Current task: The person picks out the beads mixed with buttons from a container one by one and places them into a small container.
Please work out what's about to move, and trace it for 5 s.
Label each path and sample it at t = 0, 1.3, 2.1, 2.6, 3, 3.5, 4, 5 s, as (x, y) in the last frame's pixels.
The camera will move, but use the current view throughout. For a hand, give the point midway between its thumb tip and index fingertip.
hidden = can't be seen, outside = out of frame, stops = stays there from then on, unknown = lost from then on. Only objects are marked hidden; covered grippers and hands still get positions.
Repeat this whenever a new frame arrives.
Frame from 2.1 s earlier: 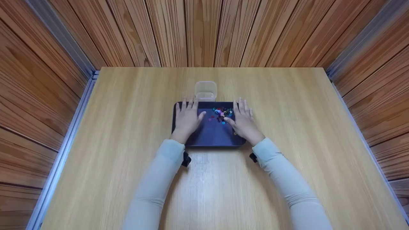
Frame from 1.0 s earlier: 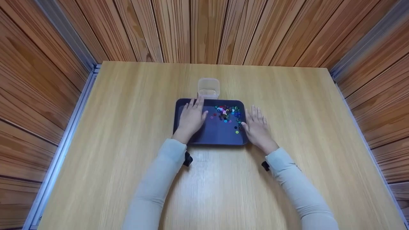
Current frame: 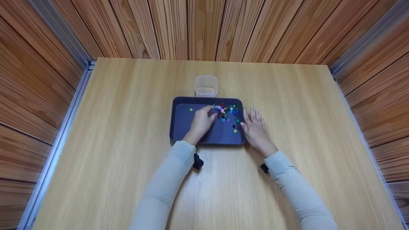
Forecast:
small brown bead: hidden (223, 111) (221, 104) (211, 92) (207, 83) (209, 86) hidden hidden
left hand: (218, 112) (227, 113) (224, 104) (212, 93) (211, 84) (212, 87) (212, 88) (228, 101)

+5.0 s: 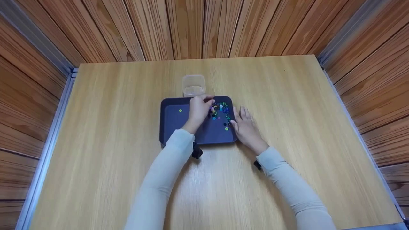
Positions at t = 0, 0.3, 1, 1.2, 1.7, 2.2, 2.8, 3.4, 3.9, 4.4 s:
small green bead: hidden hidden hidden hidden (217, 111) (215, 107) (207, 95) (193, 84) (194, 86) hidden
left hand: (217, 99) (220, 105) (221, 110) (221, 111) (221, 113) (218, 108) (209, 94) (197, 85) stops

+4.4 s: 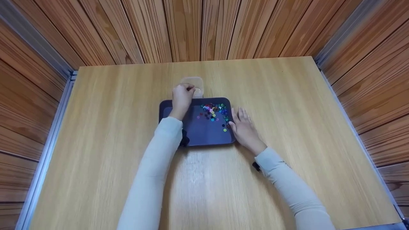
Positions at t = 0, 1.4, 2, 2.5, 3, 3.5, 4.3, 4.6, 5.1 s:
small reddish bead: hidden hidden hidden (206, 108) (205, 101) (197, 87) (189, 86) hidden hidden
left hand: (198, 88) (208, 106) (209, 108) (209, 109) (209, 102) (200, 87) (196, 87) (196, 87) (204, 92)

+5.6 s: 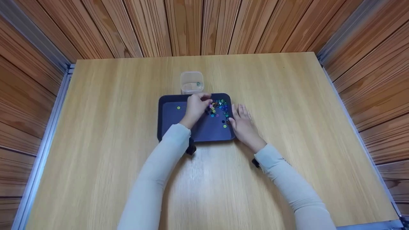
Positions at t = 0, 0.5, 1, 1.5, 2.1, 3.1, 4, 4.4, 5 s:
small pale bead: hidden hidden hidden (216, 105) (217, 100) (195, 79) hidden hidden hidden
left hand: (214, 99) (219, 103) (219, 105) (219, 107) (220, 101) (199, 80) (197, 82) (197, 84) (213, 105)

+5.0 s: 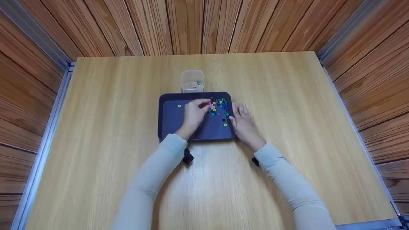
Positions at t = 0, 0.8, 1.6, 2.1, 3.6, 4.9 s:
small dark red bead: hidden hidden (228, 120) (229, 120) (190, 78) hidden
left hand: (214, 103) (231, 120) (233, 121) (232, 121) (193, 80) (193, 84)

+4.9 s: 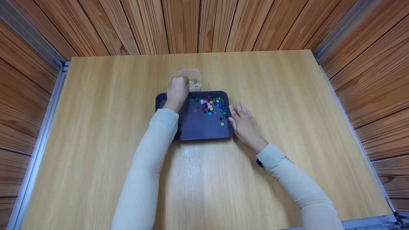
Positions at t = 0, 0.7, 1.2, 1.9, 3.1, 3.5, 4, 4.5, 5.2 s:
small dark bead: hidden hidden hidden (224, 115) (218, 105) (202, 90) (192, 80) (190, 80) hidden
left hand: (190, 84) (196, 82) (217, 99) (228, 114) (220, 105) (204, 90) (195, 81) (192, 81) (195, 83)

